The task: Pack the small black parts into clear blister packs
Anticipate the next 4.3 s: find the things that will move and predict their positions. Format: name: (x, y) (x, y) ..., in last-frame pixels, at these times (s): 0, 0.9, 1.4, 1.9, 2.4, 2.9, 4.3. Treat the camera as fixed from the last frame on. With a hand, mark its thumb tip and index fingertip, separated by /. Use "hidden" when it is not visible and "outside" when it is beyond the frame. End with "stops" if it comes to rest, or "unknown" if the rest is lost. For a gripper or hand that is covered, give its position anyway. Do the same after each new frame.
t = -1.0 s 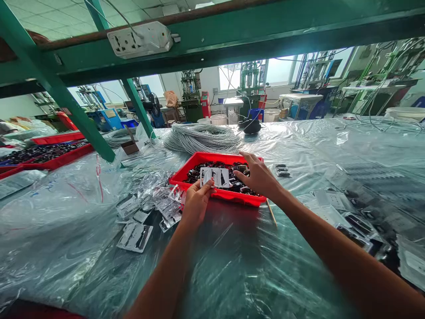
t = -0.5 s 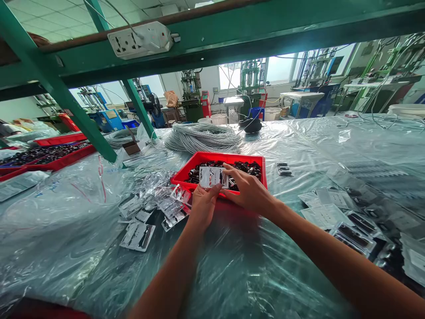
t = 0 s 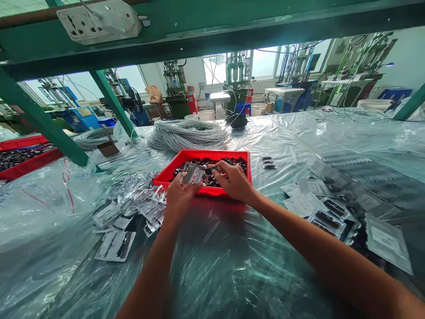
wooden stick: (257, 205) (257, 205) (258, 205) (300, 155) (286, 188) (269, 191) (273, 194)
clear blister pack with white backing: hidden (271, 164) (219, 282) (232, 248) (254, 223) (253, 226) (255, 229)
left hand: (202, 183)/(192, 173) (168, 175)/(159, 165) (230, 222)/(216, 217) (242, 243)/(241, 218) (262, 236)/(251, 212) (261, 236)/(251, 217) (262, 241)/(252, 221)
right hand: (213, 172)/(211, 170) (275, 163)/(273, 159) (253, 202)/(263, 205) (277, 182)/(283, 180) (261, 182)/(268, 208) (249, 189)/(257, 207) (251, 188)/(252, 208)

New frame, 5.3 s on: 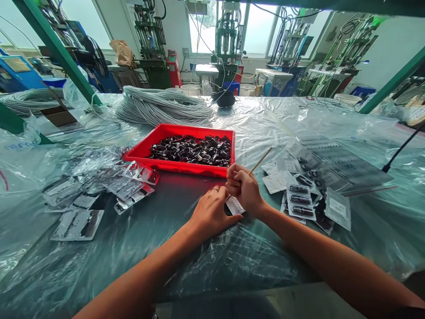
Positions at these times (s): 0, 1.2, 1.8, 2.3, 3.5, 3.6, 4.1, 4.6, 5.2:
wooden stick: (252, 171) hidden (240, 180) (240, 180) (240, 180) (240, 180) (240, 180) (240, 180) (241, 174)
clear blister pack with white backing: (233, 206) (210, 165) (179, 153) (182, 154) (169, 152) (167, 152) (165, 153) (132, 148) hidden
left hand: (239, 216)/(228, 199) (204, 165)/(206, 163) (171, 152)/(168, 153) (185, 156)/(182, 151) (183, 157)/(177, 149) (184, 159)/(179, 153) (180, 157)/(173, 151) (149, 153)/(141, 144) (145, 150)/(126, 133)
right hand: (233, 179)/(233, 179) (210, 172)/(204, 157) (201, 141)/(199, 129) (189, 166)/(182, 146) (185, 165)/(180, 147) (184, 166)/(181, 150) (184, 167)/(188, 157) (205, 146)/(205, 145) (237, 176)/(243, 173)

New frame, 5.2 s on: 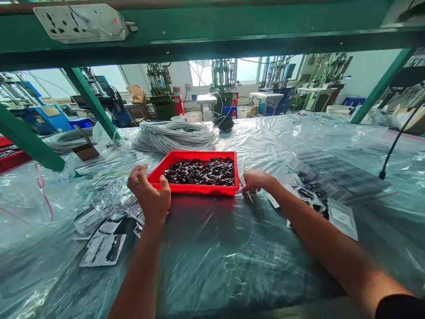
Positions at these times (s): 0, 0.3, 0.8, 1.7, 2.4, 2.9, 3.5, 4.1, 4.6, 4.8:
wooden stick: (247, 191) (263, 169) (251, 200) (269, 182) (264, 186) (264, 190) (261, 188) (260, 194) (264, 181) (262, 183)
clear blister pack with white backing: (280, 197) (280, 197) (250, 213) (250, 222) (251, 221) (248, 225) (249, 222) (247, 224) (244, 201) (236, 193)
left hand: (165, 177)/(151, 164) (173, 177)/(163, 165) (208, 186)/(207, 182) (252, 233)/(246, 213) (254, 232)/(247, 213) (254, 234)/(245, 221) (256, 235)/(245, 216) (255, 234)/(244, 219) (244, 215)/(237, 193) (233, 197)/(229, 189)
right hand: (244, 193)/(249, 190) (269, 179)/(267, 181) (258, 213)/(246, 189) (256, 175)/(266, 197) (248, 190)/(265, 206) (243, 189)/(256, 209) (247, 193)/(265, 206) (242, 194)/(254, 212) (257, 178)/(256, 173) (246, 185)/(241, 175)

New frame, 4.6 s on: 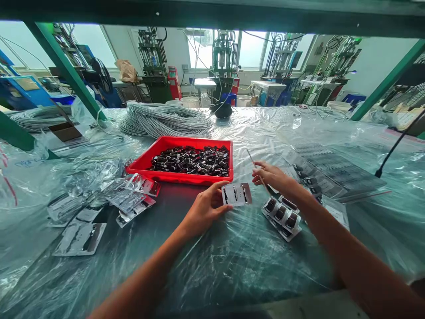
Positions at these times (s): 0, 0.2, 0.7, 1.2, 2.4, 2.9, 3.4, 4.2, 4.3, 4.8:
wooden stick: (258, 174) (256, 175) (250, 180) (250, 180) (250, 180) (250, 180) (250, 180) (268, 192) (259, 188) (238, 195)
clear blister pack with white backing: (236, 194) (227, 185) (183, 166) (188, 164) (184, 163) (171, 167) (113, 162) (113, 168) stops
clear blister pack with white backing: (282, 214) (282, 214) (282, 214) (282, 214) (282, 214) (282, 214) (282, 214) (293, 213) (282, 202) (231, 212)
clear blister pack with white backing: (284, 227) (284, 227) (284, 227) (284, 227) (284, 227) (284, 227) (284, 227) (290, 224) (277, 208) (227, 210)
left hand: (235, 208)/(230, 184) (224, 190)/(221, 180) (190, 171)/(189, 170) (185, 166)/(186, 165) (185, 166)/(184, 167) (191, 172)/(188, 167) (138, 164)/(108, 152) (186, 170)/(182, 155) (190, 171)/(187, 158) (226, 228)/(228, 202)
right hand: (252, 170)/(251, 165) (240, 177)/(235, 166) (192, 171)/(192, 171) (195, 177)/(191, 155) (197, 174)/(190, 157) (190, 178)/(185, 160) (233, 160)/(230, 153) (268, 214)/(265, 203) (263, 212)/(255, 195) (242, 209)/(236, 198)

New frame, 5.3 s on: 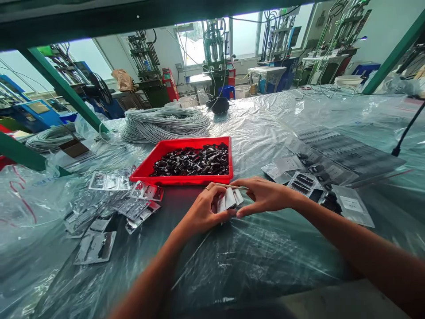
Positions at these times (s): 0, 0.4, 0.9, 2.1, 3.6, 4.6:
wooden stick: (238, 188) (239, 181) (255, 170) (252, 181) (250, 178) (244, 191)
clear blister pack with white backing: (226, 203) (216, 197) (206, 194) (243, 213) (246, 215) (239, 214)
clear blister pack with white backing: (230, 198) (235, 196) (245, 187) hidden hidden (251, 187)
left hand: (236, 211)/(231, 195) (221, 190)/(229, 191) (206, 178)/(218, 185) (249, 222)/(240, 207) (255, 231)/(237, 207) (245, 221)/(239, 210)
right hand: (237, 215)/(228, 194) (239, 204)/(229, 195) (252, 196)/(239, 178) (234, 176)/(250, 196) (236, 181)/(257, 195) (228, 185)/(242, 206)

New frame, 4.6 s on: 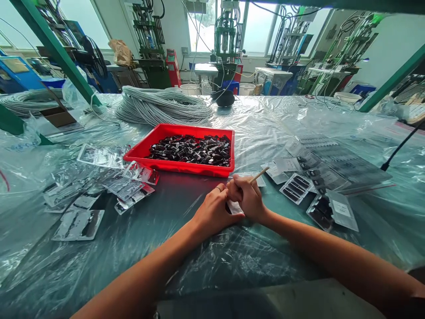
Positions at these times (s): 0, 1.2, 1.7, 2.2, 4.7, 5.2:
clear blister pack with white backing: (235, 207) hidden hidden (182, 158) hidden hidden

